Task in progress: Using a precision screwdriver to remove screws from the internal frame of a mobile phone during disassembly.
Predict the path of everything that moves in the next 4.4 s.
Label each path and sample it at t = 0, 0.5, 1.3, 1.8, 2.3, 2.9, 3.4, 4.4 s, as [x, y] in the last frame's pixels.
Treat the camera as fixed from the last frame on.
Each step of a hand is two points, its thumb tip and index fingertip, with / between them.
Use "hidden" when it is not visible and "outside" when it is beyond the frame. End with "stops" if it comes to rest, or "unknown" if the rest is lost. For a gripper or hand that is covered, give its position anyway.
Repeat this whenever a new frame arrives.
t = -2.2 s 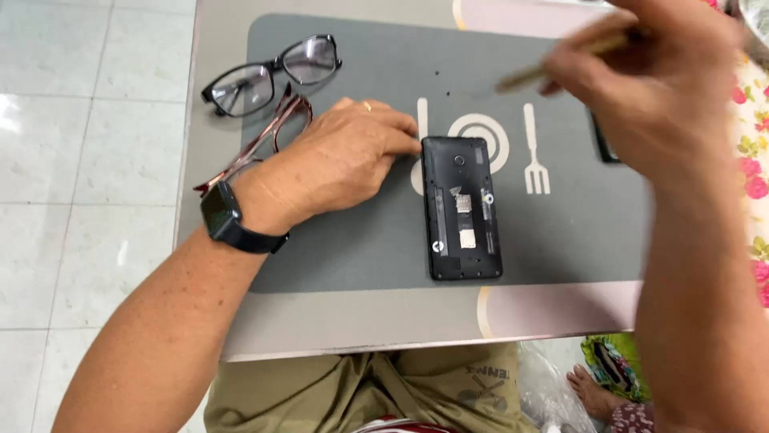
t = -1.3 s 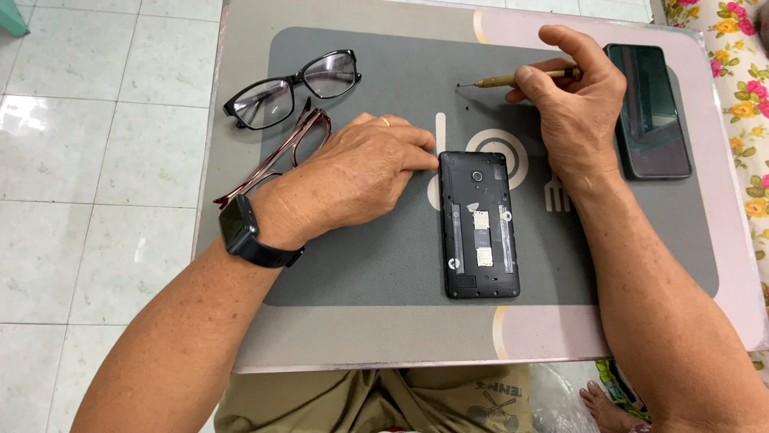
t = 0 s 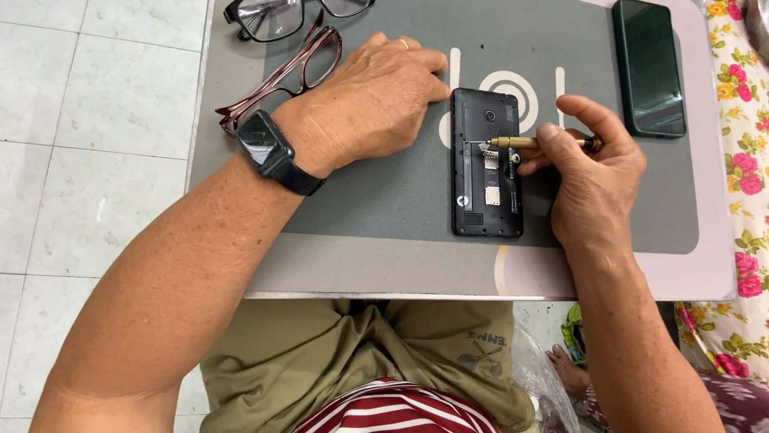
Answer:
gold precision screwdriver: [533, 142] [532, 149] [532, 149] [533, 150] [532, 151] [534, 153] [511, 143] [532, 145]
tiny black screw: [466, 142] [465, 151] [465, 152] [465, 151] [465, 153] [464, 152] [451, 158] [462, 150]
left hand: [398, 98]/[416, 127] [400, 107]/[427, 110] [399, 106]/[429, 111] [398, 103]/[430, 111] [404, 104]/[431, 110] [403, 102]/[433, 107] [401, 105]/[423, 113] [394, 102]/[426, 114]
right hand: [540, 127]/[556, 100] [538, 134]/[555, 106] [537, 135]/[554, 109] [539, 135]/[557, 108] [536, 133]/[554, 109] [540, 139]/[564, 111] [508, 147]/[494, 95] [540, 130]/[558, 97]

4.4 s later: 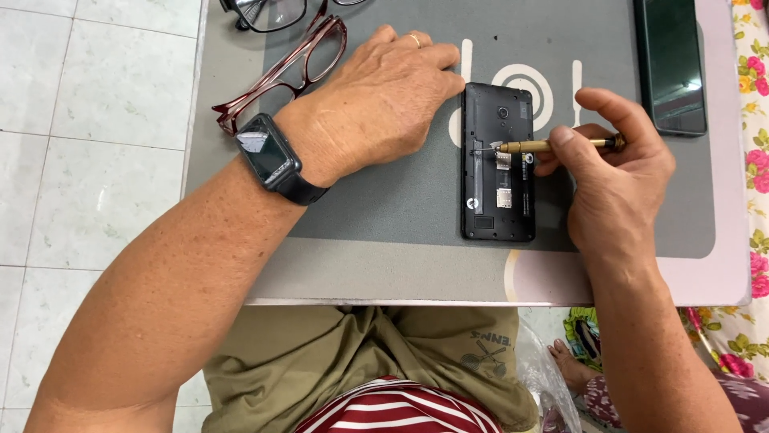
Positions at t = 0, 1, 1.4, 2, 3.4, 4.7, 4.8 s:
gold precision screwdriver: [548, 146] [548, 146] [549, 148] [547, 148] [520, 120] [520, 112] [515, 113]
right hand: [557, 130]/[578, 94] [557, 135]/[581, 95] [556, 137]/[581, 98] [553, 138]/[578, 98] [495, 115]/[484, 81] [489, 114]/[484, 51] [520, 114]/[482, 47]

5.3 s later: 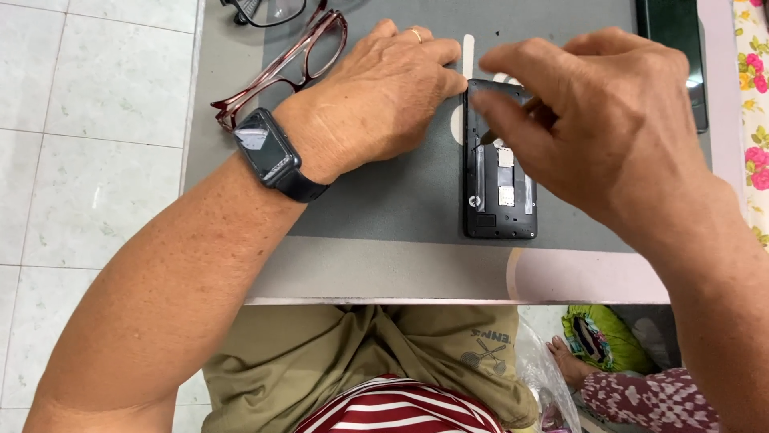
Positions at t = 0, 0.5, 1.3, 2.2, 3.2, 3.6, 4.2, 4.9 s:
left hand: [405, 96]/[446, 108] [401, 97]/[434, 114] [410, 102]/[447, 126] [406, 103]/[466, 120] [406, 102]/[445, 128] [412, 102]/[473, 114] [406, 101]/[449, 127] [406, 103]/[460, 124]
right hand: [477, 91]/[490, 69] [524, 100]/[483, 67] [516, 102]/[464, 78] [530, 77]/[499, 49] [536, 102]/[474, 59] [516, 101]/[465, 86] [522, 105]/[481, 84] [503, 111]/[473, 68]

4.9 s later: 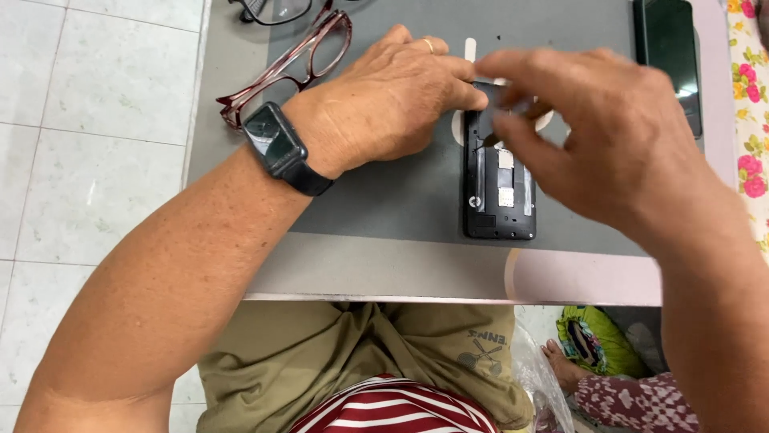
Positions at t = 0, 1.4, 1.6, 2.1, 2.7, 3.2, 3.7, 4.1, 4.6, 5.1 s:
left hand: [408, 104]/[461, 125] [410, 92]/[471, 130] [413, 104]/[447, 133] [413, 105]/[459, 128] [410, 105]/[439, 131] [410, 101]/[444, 133] [417, 103]/[462, 124] [418, 103]/[451, 135] [413, 105]/[439, 133] [410, 104]/[438, 134]
right hand: [503, 113]/[475, 70] [518, 127]/[463, 93] [502, 116]/[471, 66] [493, 109]/[486, 62] [528, 112]/[463, 76] [503, 102]/[476, 64] [517, 112]/[475, 92] [511, 132]/[468, 75] [532, 124]/[462, 76] [520, 120]/[455, 85]

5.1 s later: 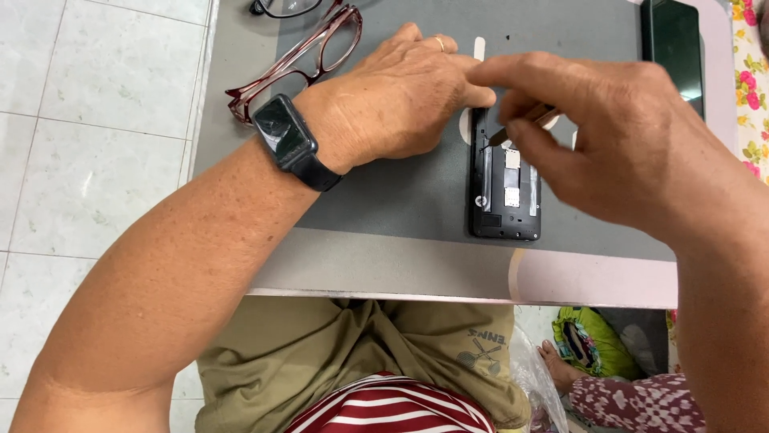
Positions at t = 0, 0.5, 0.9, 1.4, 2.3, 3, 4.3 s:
left hand: [418, 101]/[446, 131] [420, 101]/[462, 126] [417, 103]/[464, 128] [425, 101]/[465, 128] [415, 93]/[464, 132] [427, 106]/[458, 129] [427, 106]/[464, 126]
right hand: [532, 119]/[468, 82] [527, 108]/[499, 60] [514, 101]/[506, 45] [517, 109]/[505, 43] [500, 98]/[511, 73] [503, 109]/[496, 74] [514, 125]/[487, 66]

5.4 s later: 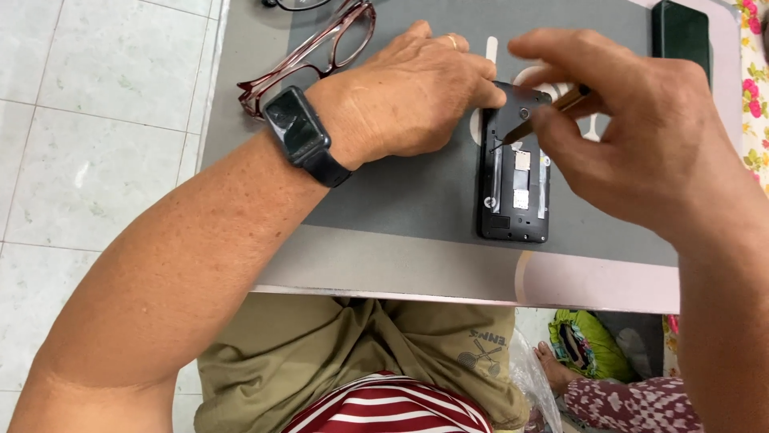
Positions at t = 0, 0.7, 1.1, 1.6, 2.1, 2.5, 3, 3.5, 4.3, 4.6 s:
left hand: [427, 98]/[463, 130] [437, 103]/[464, 130] [434, 100]/[464, 131] [434, 103]/[465, 131] [428, 99]/[467, 130] [418, 91]/[485, 123] [432, 99]/[461, 130] [432, 104]/[463, 131] [430, 103]/[461, 132] [428, 99]/[470, 132]
right hand: [552, 113]/[519, 51] [525, 108]/[513, 42] [528, 121]/[498, 51] [537, 110]/[512, 64] [540, 89]/[509, 60] [571, 146]/[496, 102] [531, 113]/[510, 71] [537, 110]/[508, 72] [550, 118]/[511, 55] [549, 129]/[498, 69]

